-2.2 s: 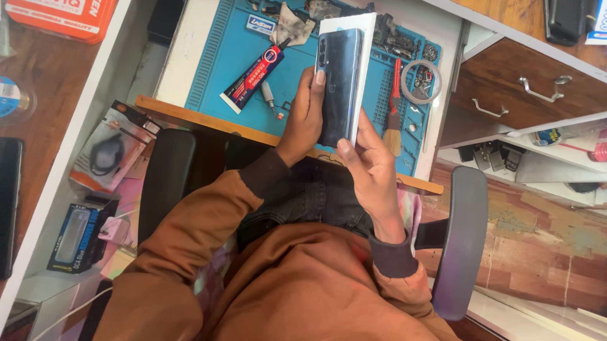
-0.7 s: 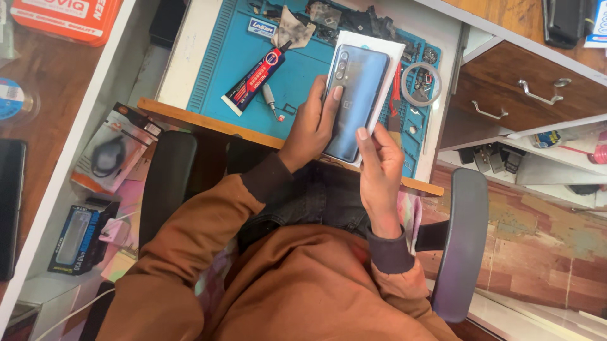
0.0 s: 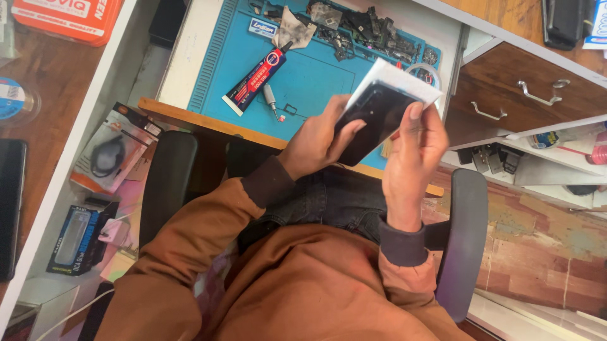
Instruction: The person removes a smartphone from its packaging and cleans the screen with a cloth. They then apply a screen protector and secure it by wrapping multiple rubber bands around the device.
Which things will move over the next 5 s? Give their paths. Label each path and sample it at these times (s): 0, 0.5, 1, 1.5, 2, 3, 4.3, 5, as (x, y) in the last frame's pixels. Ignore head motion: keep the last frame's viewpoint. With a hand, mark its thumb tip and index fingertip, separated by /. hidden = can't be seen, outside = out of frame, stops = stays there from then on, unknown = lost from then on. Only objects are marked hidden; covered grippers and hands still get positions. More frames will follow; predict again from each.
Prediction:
dark blue smartphone: (373, 121) (373, 126) (372, 123) (375, 124) (369, 125) (368, 127) (349, 121) (326, 104)
white screen protector sleeve: (387, 93) (390, 103) (391, 99) (389, 96) (381, 92) (369, 106) (338, 109) (301, 98)
left hand: (359, 125)/(355, 99) (358, 138)/(352, 110) (361, 137)/(353, 111) (360, 139)/(353, 115) (355, 135)/(351, 109) (350, 111)/(351, 110) (343, 110)/(336, 95) (321, 93)/(314, 80)
right hand: (414, 110)/(406, 97) (395, 116)/(409, 98) (378, 116)/(401, 90) (368, 114)/(398, 87) (353, 116)/(382, 87) (379, 112)/(388, 80) (361, 114)/(405, 80) (312, 148)/(343, 94)

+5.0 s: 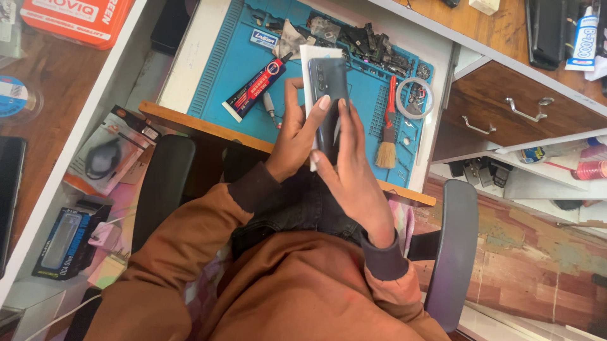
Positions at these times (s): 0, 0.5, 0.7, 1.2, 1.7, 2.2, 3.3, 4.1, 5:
dark blue smartphone: (329, 110) (361, 112) (388, 116) (395, 133) (392, 139) (343, 141) (313, 119) (319, 115) (311, 127)
white screen protector sleeve: (313, 104) (319, 100) (295, 73) (339, 108) (367, 103) (335, 109) stops
clear printed protector film: hidden (361, 112) (388, 116) (395, 133) (392, 139) (343, 141) (308, 119) hidden (311, 127)
left hand: (325, 99)/(317, 86) (322, 94)/(312, 79) (287, 65)/(277, 54) (326, 96)/(317, 87) (345, 115)/(340, 89) (321, 85)/(342, 89) (293, 80)/(296, 68) (308, 108)/(314, 52) (330, 112)/(343, 71)
right hand: (315, 153)/(346, 101) (364, 140)/(371, 100) (420, 132)/(384, 99) (425, 134)/(391, 117) (427, 140)/(385, 116) (375, 135)/(333, 116) (321, 158)/(329, 123) (345, 149)/(323, 144) (367, 103)/(362, 86)

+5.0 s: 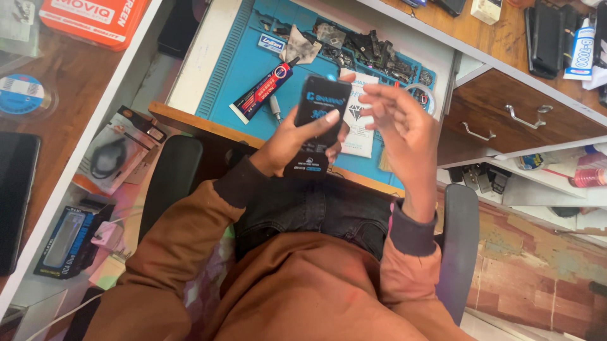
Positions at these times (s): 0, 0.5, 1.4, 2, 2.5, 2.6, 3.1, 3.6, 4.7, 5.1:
dark blue smartphone: (317, 128) (319, 129) (244, 83) (262, 95) (251, 86) (251, 86) (255, 89) (269, 100) (280, 103) (281, 103)
clear printed protector film: (317, 128) (319, 129) (244, 83) (262, 95) (251, 86) (251, 86) (255, 89) (269, 100) (282, 103) (283, 103)
left hand: (336, 114)/(349, 75) (341, 125)/(341, 68) (246, 74)/(276, 64) (275, 87)/(289, 87) (258, 68)/(287, 69) (258, 67)/(289, 71) (263, 76)/(289, 73) (283, 92)/(304, 87) (302, 106)/(302, 88) (305, 105)/(304, 87)
right hand: (372, 105)/(367, 89) (350, 96)/(349, 87) (295, 127)/(294, 116) (311, 94)/(310, 85) (286, 142)/(277, 138) (285, 140)/(278, 137) (296, 138)/(283, 128) (325, 102)/(325, 86) (330, 108)/(332, 90) (330, 112)/(327, 103)

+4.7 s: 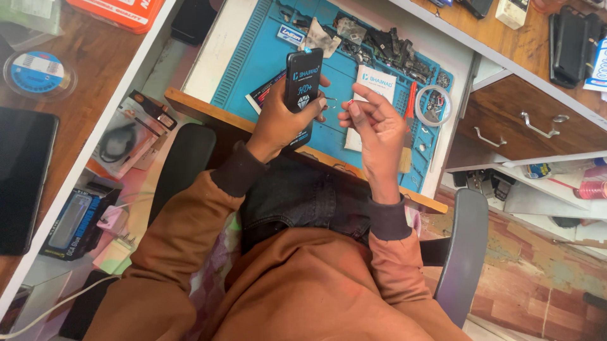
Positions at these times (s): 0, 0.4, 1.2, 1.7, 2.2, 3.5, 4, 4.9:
dark blue smartphone: (302, 98) (303, 98) (323, 107) (318, 102) (332, 152) (318, 158) (328, 144) (324, 130)
clear printed protector film: (303, 98) (305, 98) (313, 102) (318, 104) hidden hidden (328, 144) (324, 130)
small black SIM tray: (345, 102) (341, 104) (342, 103) (339, 107) (382, 117) (362, 124) (368, 112) (363, 119)
left hand: (324, 102)/(325, 83) (328, 101)/(328, 83) (335, 111)/(338, 83) (333, 112)/(337, 89) (344, 166)/(361, 95) (334, 162)/(348, 126) (350, 133)/(358, 97) (347, 129)/(347, 122)
right hand: (352, 106)/(355, 88) (352, 111)/(349, 101) (351, 114)/(350, 101) (345, 113)/(344, 99) (385, 132)/(388, 106) (369, 130)/(367, 115) (373, 127)/(373, 107) (362, 130)/(365, 109)

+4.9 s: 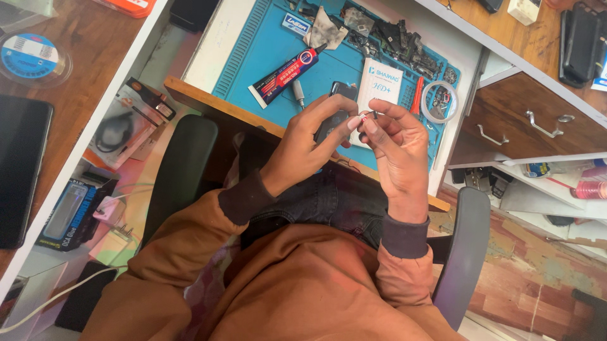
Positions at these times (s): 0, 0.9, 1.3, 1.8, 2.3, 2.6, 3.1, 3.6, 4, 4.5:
dark blue smartphone: (331, 123) (330, 132) (328, 133) (327, 133) (328, 129) (327, 137) (324, 127) (325, 130) (318, 158) (308, 161)
clear printed protector film: (331, 123) (330, 132) (328, 133) (327, 133) (328, 129) (327, 137) (324, 127) (327, 130) hidden hidden
small black SIM tray: (371, 114) (361, 111) (360, 111) (356, 111) (354, 115) (355, 117) (354, 114) (374, 108) (355, 130) hidden
left hand: (355, 123)/(356, 116) (354, 120)/(358, 113) (351, 117)/(355, 115) (347, 114)/(352, 111) (347, 119)/(346, 116) (348, 121)/(349, 121) (346, 121)/(343, 120) (341, 127)/(320, 46) (342, 164)/(358, 115) (333, 168)/(350, 136)
right hand: (369, 125)/(373, 104) (363, 121)/(366, 97) (367, 120)/(366, 97) (355, 124)/(361, 96) (357, 127)/(360, 103) (356, 127)/(362, 106) (355, 122)/(358, 101) (374, 121)/(379, 99) (369, 131)/(360, 116) (357, 138)/(341, 124)

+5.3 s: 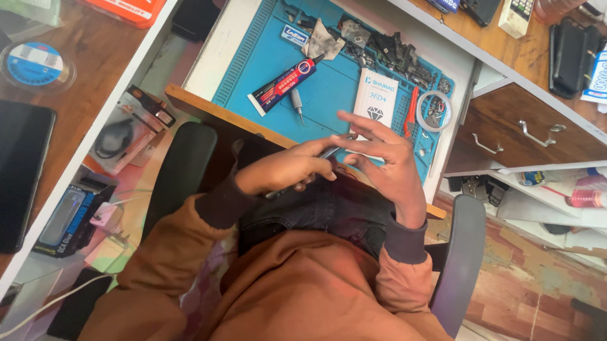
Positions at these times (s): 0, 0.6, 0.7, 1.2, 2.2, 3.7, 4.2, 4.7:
dark blue smartphone: (311, 169) (344, 156) (346, 155) (348, 152) (324, 161) (285, 127) stops
clear printed protector film: hidden hidden hidden hidden (326, 159) (375, 114) (366, 112) (363, 115)
left hand: (332, 174)/(348, 143) (341, 176)/(358, 125) (344, 174)/(363, 124) (349, 176)/(364, 104) (317, 114)/(350, 99) (258, 85)/(272, 64) (258, 86)/(274, 65) (259, 88)/(277, 69)
right hand: (344, 156)/(335, 134) (355, 152)/(357, 106) (357, 150)/(356, 109) (365, 141)/(356, 131) (355, 135)/(359, 127) (394, 77)/(398, 73) (378, 84)/(384, 74) (345, 110)/(372, 80)

